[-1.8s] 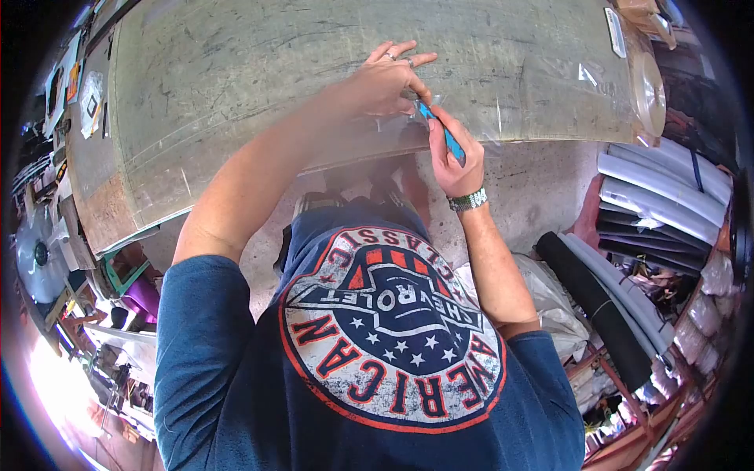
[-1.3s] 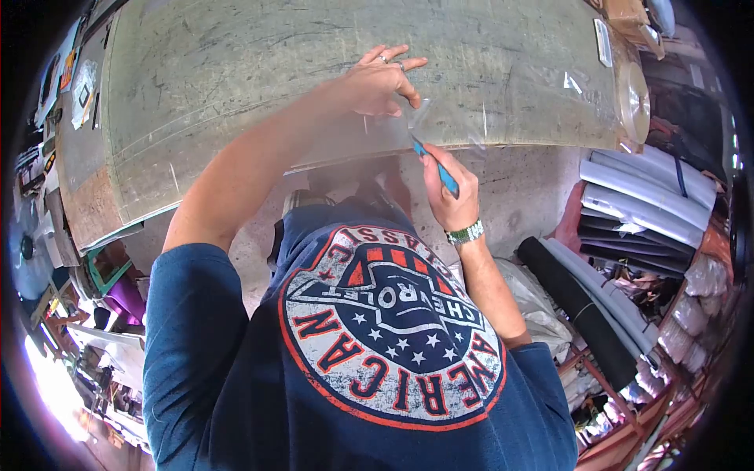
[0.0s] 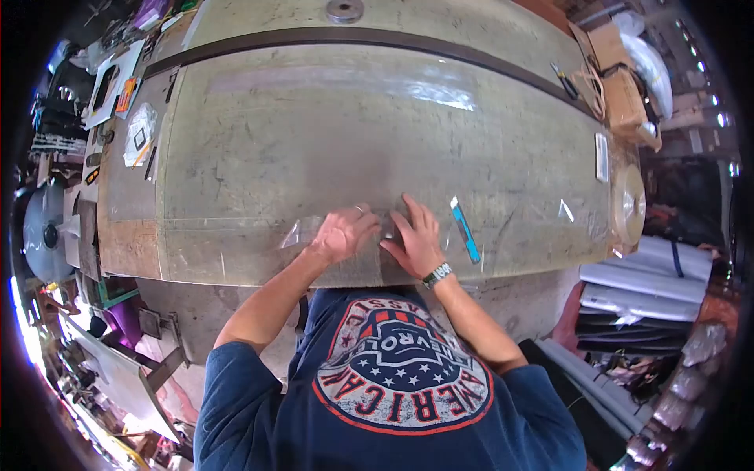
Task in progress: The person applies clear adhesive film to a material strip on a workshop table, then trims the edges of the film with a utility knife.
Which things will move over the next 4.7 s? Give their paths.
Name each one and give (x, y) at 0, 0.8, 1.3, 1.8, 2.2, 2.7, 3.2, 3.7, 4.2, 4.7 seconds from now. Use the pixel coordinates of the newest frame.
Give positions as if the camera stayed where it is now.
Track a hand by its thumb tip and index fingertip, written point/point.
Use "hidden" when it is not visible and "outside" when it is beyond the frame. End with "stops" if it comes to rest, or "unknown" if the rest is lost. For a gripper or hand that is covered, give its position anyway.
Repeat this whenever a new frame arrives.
blue utility knife: (465, 231) (465, 231) (465, 231) (465, 231) (460, 220) (479, 188) (495, 160) (504, 162) stops
clear film strip: (277, 239) (335, 145) (339, 102) (341, 92) (344, 72) stops
clear film strip: hidden hidden hidden hidden hidden hidden (394, 242) (321, 242) (243, 254) (178, 258)
left hand: (376, 231)/(375, 221) (215, 138)/(214, 138) (221, 77)/(219, 74) (213, 84)/(202, 79) (236, 111)/(228, 107) (450, 238)/(446, 224) (251, 238)/(249, 235) (131, 241)/(137, 234) (129, 246)/(127, 239) (107, 259)/(105, 239)
right hand: (386, 244)/(394, 213) (462, 91)/(467, 93) (455, 81)/(465, 78) (509, 127)/(519, 123) (463, 232)/(474, 219) (465, 231)/(474, 228) (504, 167)/(506, 164) (355, 271)/(356, 226) (298, 272)/(297, 233) (203, 261)/(191, 212)

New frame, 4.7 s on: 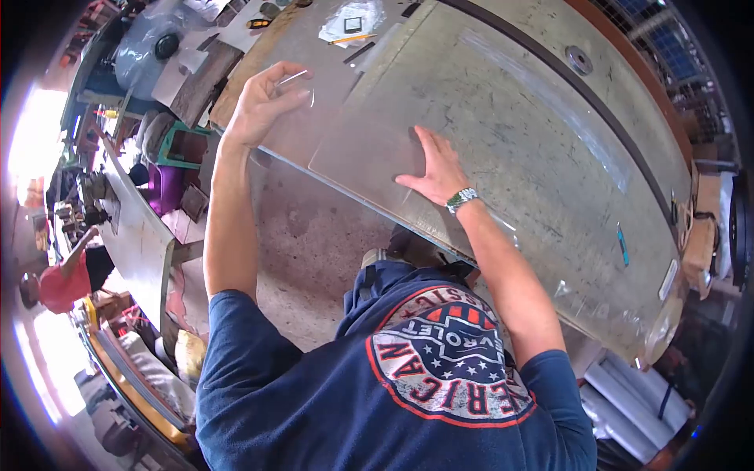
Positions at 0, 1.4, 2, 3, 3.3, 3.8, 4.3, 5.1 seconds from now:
clear film strip: (395, 159) (514, 254) (541, 242) (410, 192) (406, 188) (417, 195) (451, 220) (471, 225)
left hand: (307, 96)/(310, 76) (487, 235)/(494, 221) (448, 171)/(445, 162) (329, 140)/(321, 139) (328, 137)/(322, 138) (324, 139)/(316, 135) stops
right hand: (401, 179)/(419, 128) (502, 262)/(486, 258) (611, 302)/(607, 304) (526, 257)/(527, 259) (526, 256)/(526, 257) (529, 256)/(534, 263) (551, 274)/(552, 279) (560, 279)/(564, 282)

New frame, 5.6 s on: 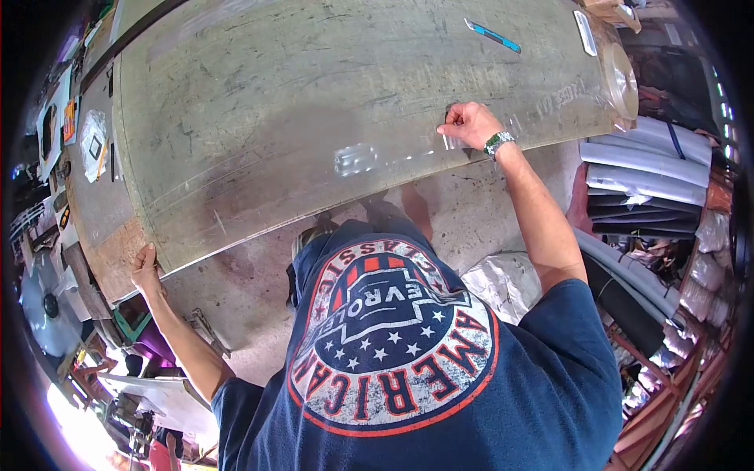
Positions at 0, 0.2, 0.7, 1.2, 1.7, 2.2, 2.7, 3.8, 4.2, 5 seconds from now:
blue utility knife: (492, 35) (492, 35) (492, 35) (492, 35) (492, 35) (492, 35) (492, 35) (533, 76) (530, 78) (466, 162)
clear film strip: (295, 179) (293, 176) (321, 171) (336, 169) (332, 169) (339, 169) (348, 168) (335, 173) (337, 175) (328, 177)
left hand: (150, 244)/(150, 246) (150, 242)/(149, 244) (348, 131)/(344, 106) (422, 128)/(445, 121) (421, 130)/(443, 123) (424, 130)/(455, 128) (420, 132)/(451, 129) stops
right hand: (441, 131)/(453, 127) (441, 129)/(456, 120) (440, 130)/(457, 118) (445, 128)/(462, 109) (446, 133)/(478, 90) (455, 136)/(490, 91) (463, 132)/(494, 88) (554, 70)/(554, 69) (519, 67)/(516, 78) (458, 152)/(456, 143)

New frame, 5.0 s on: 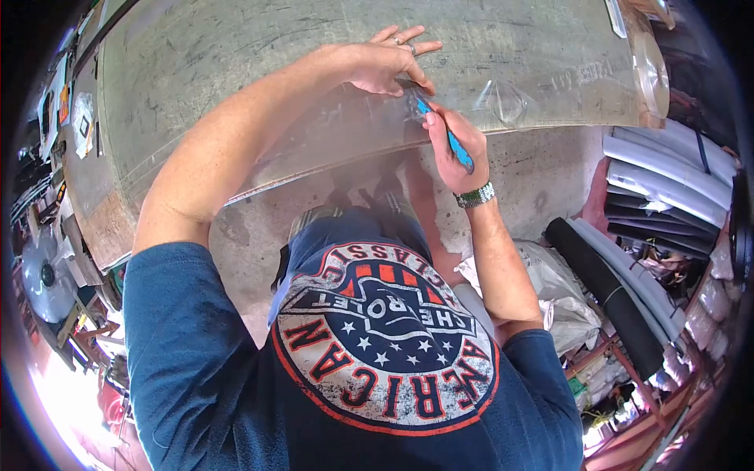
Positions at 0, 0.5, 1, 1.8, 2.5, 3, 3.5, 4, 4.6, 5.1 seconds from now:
blue utility knife: (444, 132) (441, 124) (440, 131) (485, 46) (475, 57) stops
clear film strip: (283, 147) (286, 146) (289, 145) (266, 122) (179, 127) outside outside outside outside outside
left hand: (392, 91)/(430, 91) (393, 92)/(431, 91) (392, 94)/(428, 91) (362, 86)/(342, 57) outside (145, 95)/(163, 94) (136, 20)/(133, 27) (132, 27)/(120, 32) (211, 22)/(203, 18) (507, 56)/(513, 46)
right hand: (432, 118)/(432, 108) (427, 109)/(427, 100) (427, 126)/(426, 115) (509, 50)/(475, 37) (288, 3)/(288, 5) outside outside outside (539, 79)/(545, 79) (486, 81)/(499, 69)

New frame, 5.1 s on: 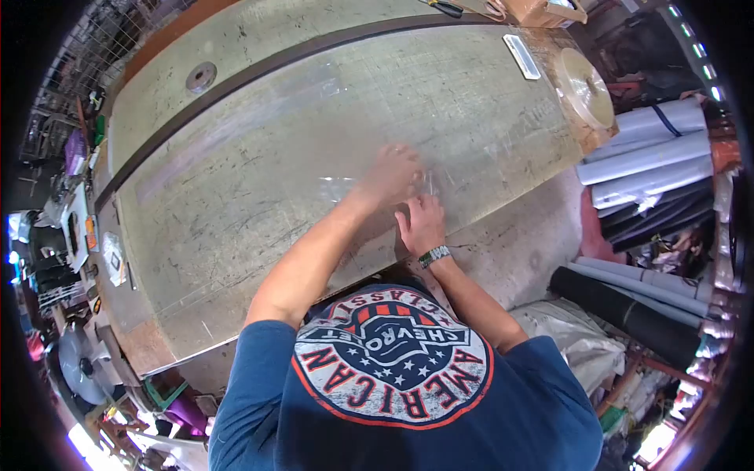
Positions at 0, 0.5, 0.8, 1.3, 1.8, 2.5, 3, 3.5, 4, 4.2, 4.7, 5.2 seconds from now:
large roll of clear film: (583, 88) (583, 88) (583, 88) (583, 88) (583, 88) (583, 88) (583, 88) (583, 88) (582, 89) (576, 90) (569, 95) (567, 100)
left hand: (410, 187)/(414, 175) (437, 153)/(426, 146) (370, 272)/(337, 266) (200, 340)/(188, 334) (233, 290)/(219, 289) (383, 155)/(388, 123) (565, 172)/(564, 146) (571, 154)/(562, 144) (558, 140)/(559, 136) (555, 141)/(555, 137) (550, 132)/(550, 128) (509, 122)/(511, 119)
right hand: (400, 215)/(407, 200) (401, 236)/(395, 216) (460, 216)/(462, 156) (437, 243)/(431, 233) (419, 233)/(415, 220) (475, 154)/(471, 149) (601, 150)/(602, 144) (592, 90)/(594, 83) (596, 94)/(600, 86) (602, 95)/(608, 89) (583, 63)/(586, 56) (595, 74)/(599, 76)

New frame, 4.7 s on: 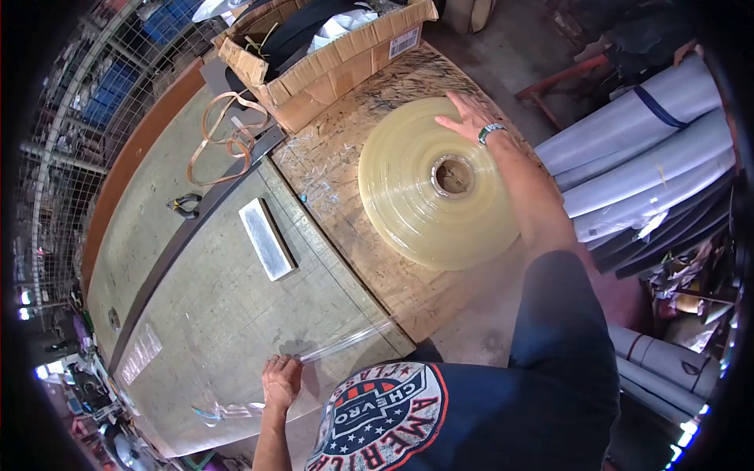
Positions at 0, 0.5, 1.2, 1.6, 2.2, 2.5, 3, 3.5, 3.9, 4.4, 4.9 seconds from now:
left hand: (302, 368)/(298, 365) (253, 365)/(252, 363) (232, 385)/(227, 372) (401, 216)/(353, 197) (360, 119)/(345, 111) (385, 251)/(353, 212) (369, 222)/(336, 204) (407, 128)/(393, 100) (381, 242)/(358, 227) (384, 332)/(379, 326) (401, 207)/(352, 195)
right hand: (438, 121)/(452, 92) (471, 131)/(494, 118) (486, 145)/(511, 142) (481, 132)/(485, 118) (526, 199)/(537, 188) (488, 114)/(489, 112) (461, 114)/(465, 105) (517, 192)/(521, 189) (501, 122)/(506, 115) (468, 124)/(481, 109) (477, 129)/(492, 116)

